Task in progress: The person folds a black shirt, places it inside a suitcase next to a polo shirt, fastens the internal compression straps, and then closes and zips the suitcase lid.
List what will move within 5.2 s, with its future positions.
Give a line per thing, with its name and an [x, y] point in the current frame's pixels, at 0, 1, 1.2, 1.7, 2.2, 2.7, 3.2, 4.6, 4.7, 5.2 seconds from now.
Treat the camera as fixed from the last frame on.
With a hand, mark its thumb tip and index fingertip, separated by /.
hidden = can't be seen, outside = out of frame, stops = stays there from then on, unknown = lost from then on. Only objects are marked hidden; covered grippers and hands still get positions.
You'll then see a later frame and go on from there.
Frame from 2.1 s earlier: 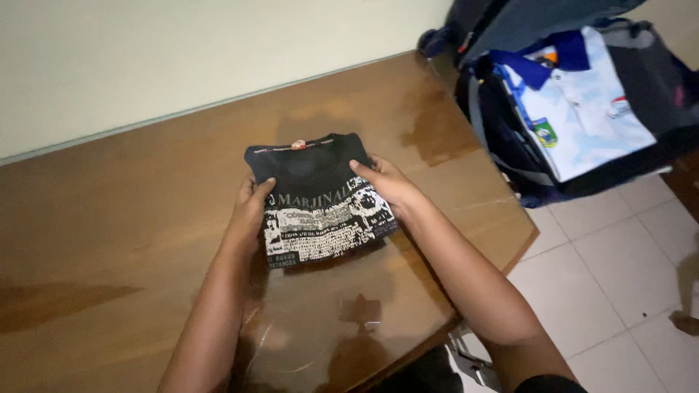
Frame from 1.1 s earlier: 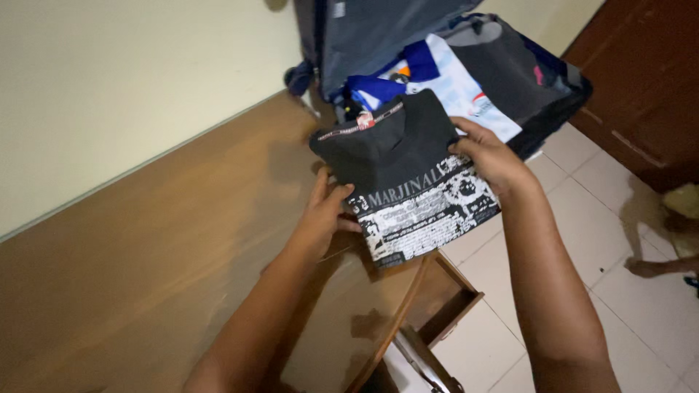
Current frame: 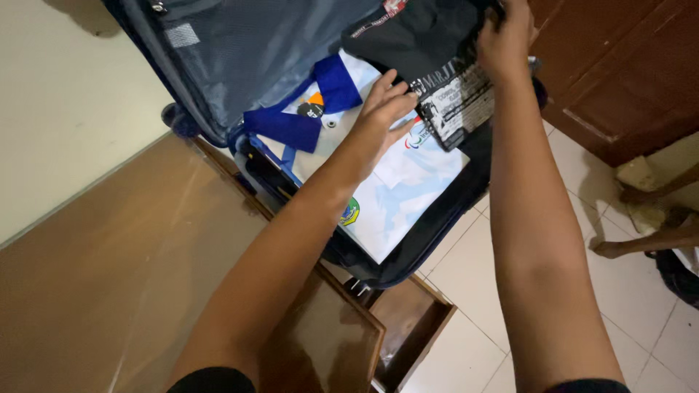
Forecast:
black printed T-shirt: [437, 63] [421, 75] stops
blue hard-shell suitcase: [355, 120] [355, 120] [355, 120] [345, 103] [344, 104] [344, 110] [344, 113] [344, 118] [346, 120] [340, 127]
left hand: [408, 96]/[392, 71] [274, 131]/[237, 103] [256, 122]/[209, 95] [211, 48]/[145, 13] [173, 42]/[130, 13] [196, 27]/outside [216, 55]/outside [206, 108]/[156, 19] [198, 108]/[144, 31] [208, 124]/[148, 69]
right hand: [496, 12]/outside [491, 57]/[500, 41] [506, 66]/[521, 49] [457, 167]/[529, 152] [432, 194]/[442, 181] [441, 199]/[436, 184] [445, 198]/[440, 170] [440, 220]/[438, 182] [442, 222]/[438, 187] [436, 218]/[429, 203]

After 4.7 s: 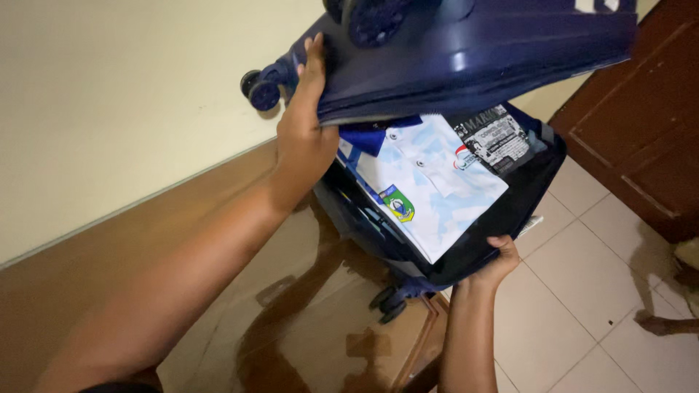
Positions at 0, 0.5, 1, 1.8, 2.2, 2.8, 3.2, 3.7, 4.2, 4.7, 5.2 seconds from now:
blue hard-shell suitcase: [437, 131] [425, 137] [413, 138] [419, 118] [420, 115] [388, 111] [374, 105] [380, 112] [377, 117] [378, 123] [378, 123]
left hand: [320, 105]/[317, 39] [326, 118]/[307, 66] [297, 138]/[279, 96] [277, 111]/[242, 74] [255, 77]/[235, 55] [220, 47]/[203, 48] [214, 42]/[194, 49] [241, 58]/[221, 52] [232, 120]/[233, 106] [237, 126]/[244, 130] [255, 156]/[255, 161]
right hand: [495, 240]/[490, 210] [483, 241]/[475, 228] [471, 234]/[473, 222] [448, 220]/[459, 203] [457, 238]/[443, 222] [480, 83]/[482, 76] [461, 94]/[460, 85] [472, 116]/[470, 113] [447, 69]/[455, 71] [385, 74]/[385, 63] [352, 122]/[341, 105]

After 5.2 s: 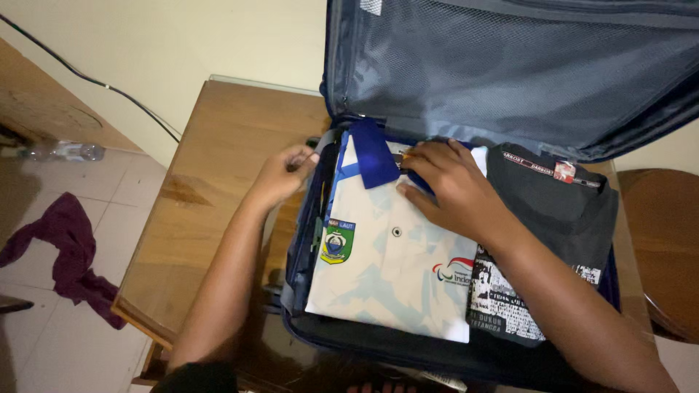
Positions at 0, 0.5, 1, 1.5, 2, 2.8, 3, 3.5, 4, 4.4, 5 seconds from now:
white polo shirt with blue collar: [395, 235] [395, 235] [395, 235] [395, 235] [395, 235] [394, 233] [394, 233] [390, 244] [392, 266] [412, 287] [412, 287]
gray compression strap with buckle: [312, 156] [263, 218] [235, 188] [279, 163] [366, 195] [304, 169] [302, 171] [294, 167] [334, 184] [352, 199] [399, 204]
left hand: [316, 159]/[317, 162] [283, 206]/[281, 216] [239, 185]/[240, 182] [287, 155]/[274, 164] [377, 201]/[371, 186] [304, 173]/[294, 167] [303, 175]/[295, 169] [296, 172]/[284, 166] [337, 192]/[329, 187] [356, 200]/[349, 194] [393, 206]/[395, 204]
right hand: [403, 190]/[404, 165] [405, 189]/[407, 167] [408, 195]/[410, 173] [405, 194]/[407, 173] [403, 195]/[405, 173] [378, 173]/[396, 154] [368, 165]/[395, 150] [358, 169]/[377, 163] [356, 188]/[371, 168] [372, 218]/[380, 180] [531, 236]/[549, 210]

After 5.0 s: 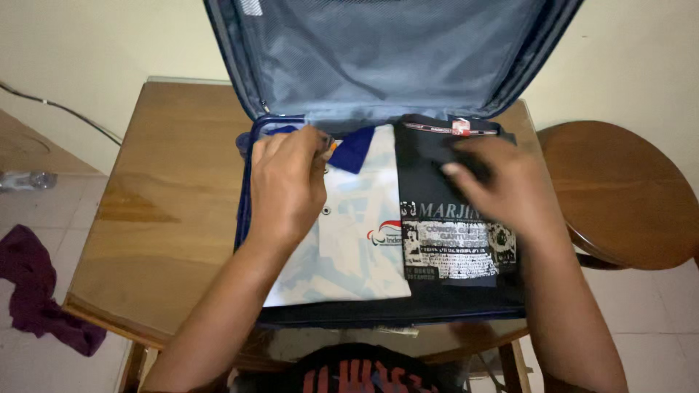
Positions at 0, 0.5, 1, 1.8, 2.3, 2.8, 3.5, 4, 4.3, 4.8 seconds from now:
gray compression strap with buckle: [325, 147] [304, 150] [329, 166] [359, 173] [349, 169] [340, 168] [354, 175] [368, 178] [374, 182] [377, 185]
gray compression strap with buckle: hidden [552, 262] [544, 248] [514, 189] [516, 178] [606, 154] [529, 143] [401, 171] [396, 179] [394, 182]
left hand: [322, 151]/[322, 147] [394, 163]/[394, 160] [397, 182]/[403, 180] [379, 170]/[369, 170] [366, 173]/[365, 149] [360, 181]/[370, 143] [381, 189]/[391, 141] [383, 196]/[389, 139] [385, 200]/[386, 145] [383, 201]/[389, 146]
right hand: [450, 168]/[461, 145] [539, 203]/[536, 196] [547, 192]/[526, 206] [550, 161]/[556, 160] [515, 184]/[520, 178] [607, 160]/[601, 162] [540, 130]/[546, 109] [415, 165]/[422, 160] [407, 169]/[414, 168] [400, 174]/[406, 172]

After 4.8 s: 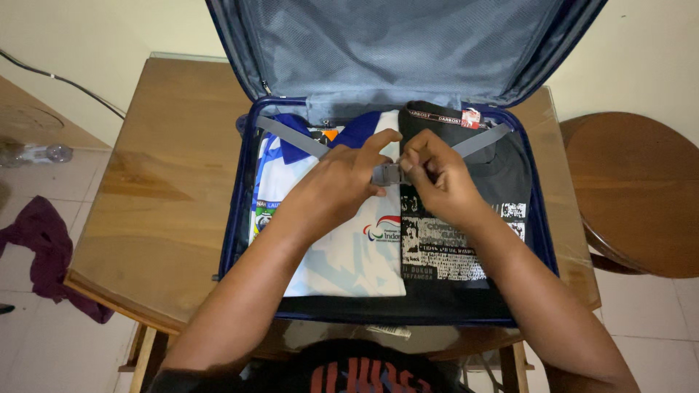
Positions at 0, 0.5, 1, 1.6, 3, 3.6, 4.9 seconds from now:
blue hard-shell suitcase: [393, 162] [393, 162] [393, 162] [393, 162] [405, 109] [396, 118] [397, 192]
gray compression strap with buckle: [399, 174] [399, 175] [397, 180] [403, 181] [411, 181] [411, 181] hidden
left hand: [383, 193]/[392, 135] [385, 194]/[396, 138] [382, 200]/[393, 148] [384, 211]/[396, 158] [249, 31]/[250, 16] [231, 41]/[229, 19] [229, 205]/[230, 177]
right hand: [404, 165]/[410, 164] [400, 170]/[406, 168] [403, 184]/[399, 164] [401, 191]/[402, 167] [584, 1]/[588, 4] [615, 41]/[618, 32] [550, 243]/[543, 232]

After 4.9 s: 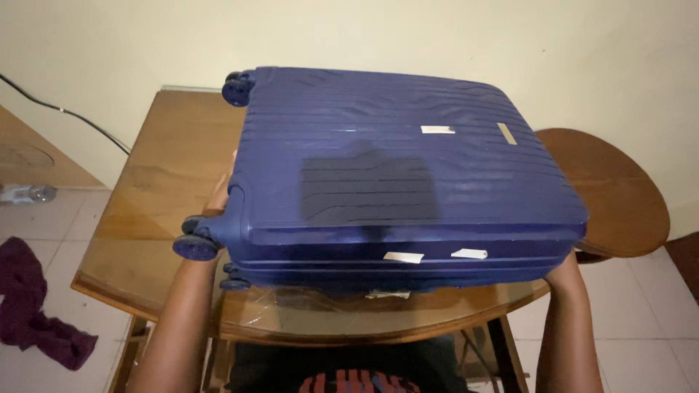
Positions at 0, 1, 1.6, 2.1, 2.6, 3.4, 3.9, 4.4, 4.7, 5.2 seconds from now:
blue hard-shell suitcase: [393, 180] [389, 183] [380, 170] [364, 166] [356, 162] [357, 164] [355, 164] [357, 163] [361, 168] [354, 180]
left hand: [246, 190]/[248, 167] [233, 254]/[213, 235] [196, 198]/[219, 185] [219, 211]/[190, 197] [350, 237]/[356, 224] [394, 263]/[399, 241] [391, 263]/[398, 241] [387, 261]/[393, 239] [376, 261]/[386, 243] [342, 281]/[344, 253]
right hand: [528, 223]/[521, 215] [560, 259]/[540, 230] [542, 260]/[517, 229] [505, 258]/[498, 247] [515, 171]/[505, 169] [491, 150]/[472, 146] [489, 153]/[468, 149] [496, 152]/[472, 146] [510, 156]/[484, 147] [525, 191]/[498, 172]

